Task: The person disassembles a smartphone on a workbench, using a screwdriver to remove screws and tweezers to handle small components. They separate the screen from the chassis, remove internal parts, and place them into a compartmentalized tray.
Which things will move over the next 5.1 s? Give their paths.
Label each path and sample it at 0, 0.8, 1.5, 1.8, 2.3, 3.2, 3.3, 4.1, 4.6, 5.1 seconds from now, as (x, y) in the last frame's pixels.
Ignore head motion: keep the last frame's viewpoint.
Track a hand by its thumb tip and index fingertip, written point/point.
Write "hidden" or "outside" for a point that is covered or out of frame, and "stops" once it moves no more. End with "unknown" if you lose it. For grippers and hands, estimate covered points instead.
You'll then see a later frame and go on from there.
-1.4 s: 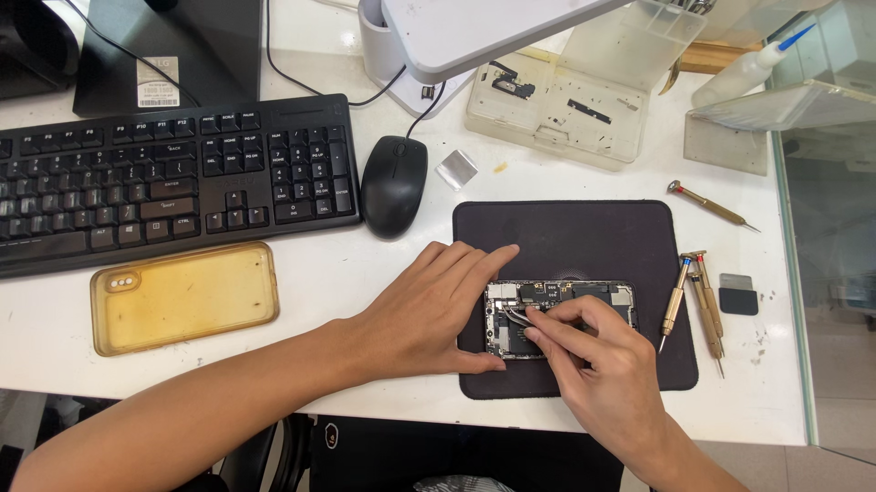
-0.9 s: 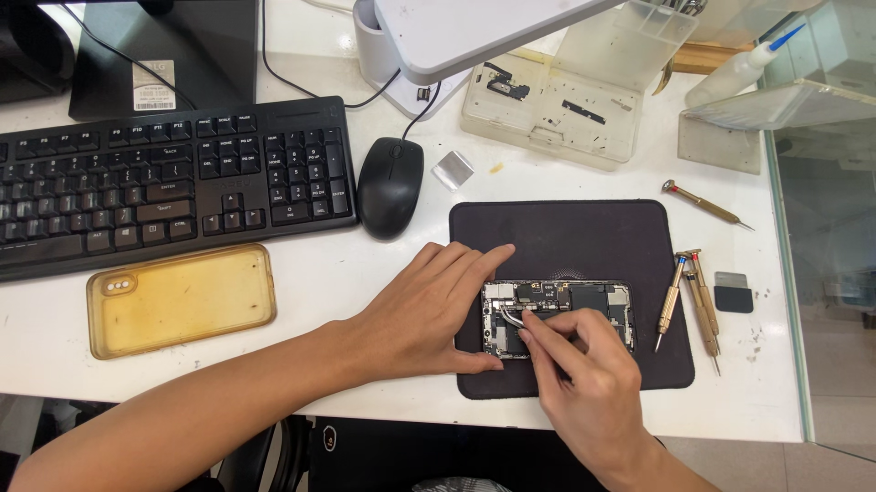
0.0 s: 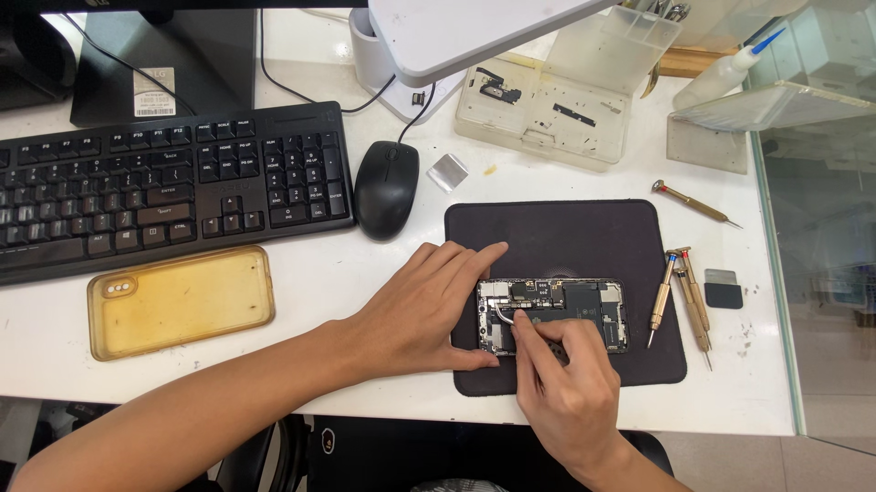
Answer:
curved metal tweezers: (511, 321) (513, 318) (509, 320) (522, 321) (745, 317) hidden hidden (733, 314) stops
thick brass precision screwdriver: (694, 316) (694, 316) (694, 316) (694, 316) (694, 316) (735, 271) (675, 268) (532, 262) (534, 275) (529, 280)
right hand: (518, 335)/(518, 312) (524, 327)/(522, 307) (517, 335)/(516, 314) (535, 334)/(537, 313) (730, 304)/(748, 291) (730, 265)/(735, 267) (694, 256)/(684, 245) (511, 278)/(538, 219) (512, 294)/(539, 230) (501, 296)/(524, 242)

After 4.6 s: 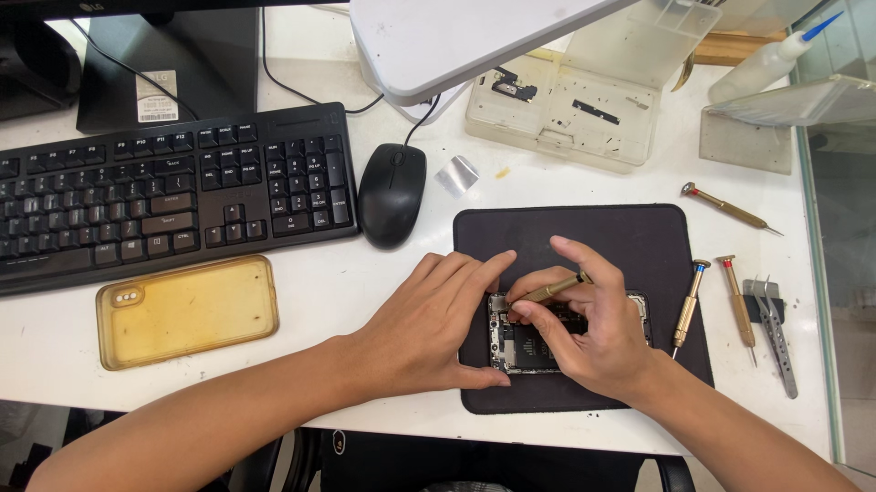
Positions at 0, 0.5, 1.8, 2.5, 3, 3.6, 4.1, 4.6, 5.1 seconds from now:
thick brass precision screwdriver: (547, 290) (541, 298) hidden (508, 315) (509, 313) (523, 312) stops
left hand: (501, 393)/(509, 257) (501, 393)/(510, 257) (496, 392)/(501, 243) (497, 394)/(499, 243) (495, 392)/(499, 247) (506, 389)/(499, 283) (502, 380)/(504, 274) (504, 379)/(502, 285) (500, 371)/(500, 291)
right hand: (524, 307)/(554, 242) (511, 311)/(537, 258) (501, 334)/(511, 314) (514, 336)/(490, 288) (495, 334)/(494, 267) (516, 337)/(493, 269) (518, 332)/(482, 272) (520, 327)/(498, 264) (520, 333)/(489, 277)

